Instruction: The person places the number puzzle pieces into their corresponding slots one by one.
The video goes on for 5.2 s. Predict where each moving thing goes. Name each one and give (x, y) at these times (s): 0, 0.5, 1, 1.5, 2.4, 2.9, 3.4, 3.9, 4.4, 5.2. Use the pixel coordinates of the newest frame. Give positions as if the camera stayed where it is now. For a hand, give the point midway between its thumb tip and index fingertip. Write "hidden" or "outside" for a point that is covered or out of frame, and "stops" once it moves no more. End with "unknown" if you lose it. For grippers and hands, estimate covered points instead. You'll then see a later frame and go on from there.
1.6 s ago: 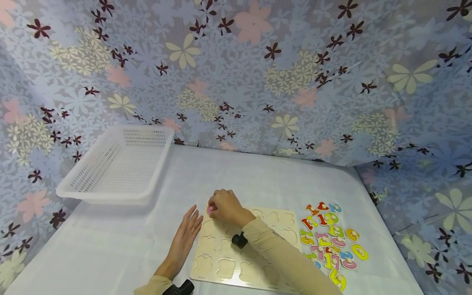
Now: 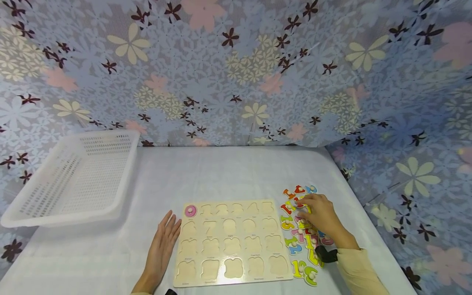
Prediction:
yellow and red number 11 piece: (288, 207) (288, 207) (260, 222) (190, 245) (186, 249) stops
orange number 1 piece: (289, 194) (289, 194) (289, 194) (289, 194) (289, 194) (289, 194) (289, 194) (289, 194) (288, 193) (205, 210)
right hand: (302, 207) (292, 206) (265, 220) (200, 242) (193, 245) (194, 247) (232, 218) (293, 194) (290, 193) (213, 211)

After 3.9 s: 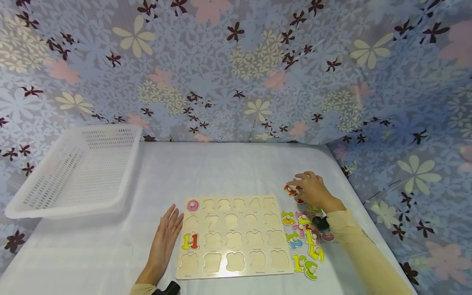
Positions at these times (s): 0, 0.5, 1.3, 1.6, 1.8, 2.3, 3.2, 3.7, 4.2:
orange number 1 piece: (290, 190) (289, 189) (207, 204) stops
red number 4 piece: (300, 186) (300, 186) (300, 186) (300, 186) (300, 186) (300, 186) (299, 186) (272, 195) (255, 201)
right hand: (295, 190) (291, 190) (215, 206) (213, 206) (213, 206) (236, 193) (305, 186) (278, 196) (259, 204)

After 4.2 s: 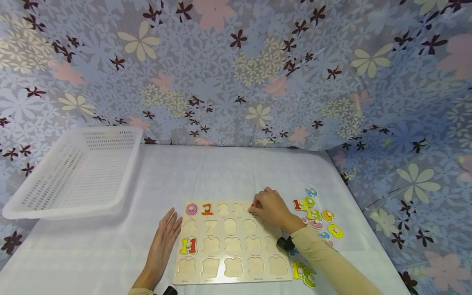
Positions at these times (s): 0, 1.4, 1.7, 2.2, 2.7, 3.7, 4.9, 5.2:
blue number 2 piece: (311, 193) hidden (310, 192) (303, 182) (227, 206) (223, 209) stops
red and yellow number 18 piece: (302, 205) (302, 205) (302, 205) (302, 205) (302, 205) (302, 205) (294, 204) (245, 244)
right hand: (259, 209) (316, 190) (315, 195) (301, 185) (232, 206) (249, 208) (296, 207) (254, 243)

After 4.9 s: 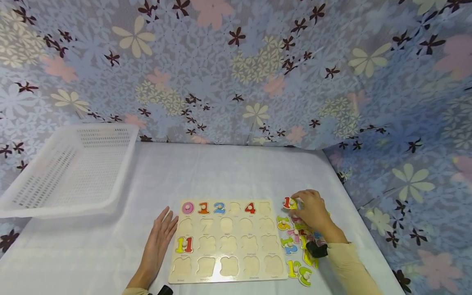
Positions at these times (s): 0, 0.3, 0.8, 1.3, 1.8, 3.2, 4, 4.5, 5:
red and yellow number 18 piece: (291, 203) (242, 243) (229, 262) (230, 265) stops
yellow and green number 13 piece: (309, 213) (309, 213) (309, 213) (309, 213) (309, 213) (310, 211) (273, 225) (255, 242) (236, 244)
right hand: (293, 206) (251, 242) (233, 263) (237, 265) (234, 268) (313, 211) (280, 226) (261, 241) (243, 243)

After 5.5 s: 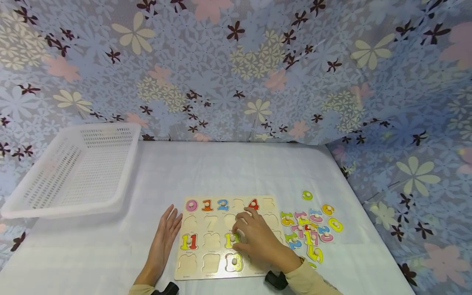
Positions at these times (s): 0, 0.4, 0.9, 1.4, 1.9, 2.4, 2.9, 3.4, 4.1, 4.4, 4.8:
green number 9 piece: (308, 195) (308, 195) (308, 195) (307, 194) (279, 201) (251, 218) stops
orange-yellow number 6 piece: (327, 210) (327, 210) (327, 210) (327, 210) (327, 210) (327, 210) (327, 210) (327, 209) (327, 209) (324, 204) (259, 196)
right hand: (239, 239) (272, 216) (311, 194) (309, 195) (283, 201) (255, 219) (256, 221) (315, 205) (333, 208) (327, 203) (264, 196)

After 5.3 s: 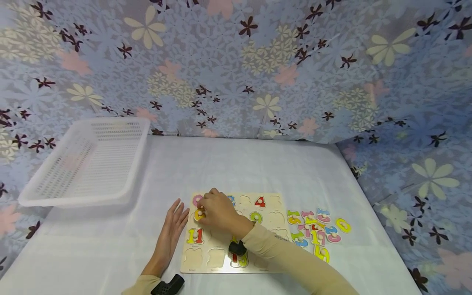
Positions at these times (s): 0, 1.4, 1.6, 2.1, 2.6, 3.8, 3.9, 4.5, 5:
yellow number 8 piece: (343, 225) (343, 225) (343, 225) (343, 225) hidden (327, 211) (311, 209) (242, 216) (239, 217)
right hand: (207, 212) (206, 215) (206, 215) (224, 206) (323, 205) (331, 213) (316, 208) (247, 215) (242, 219)

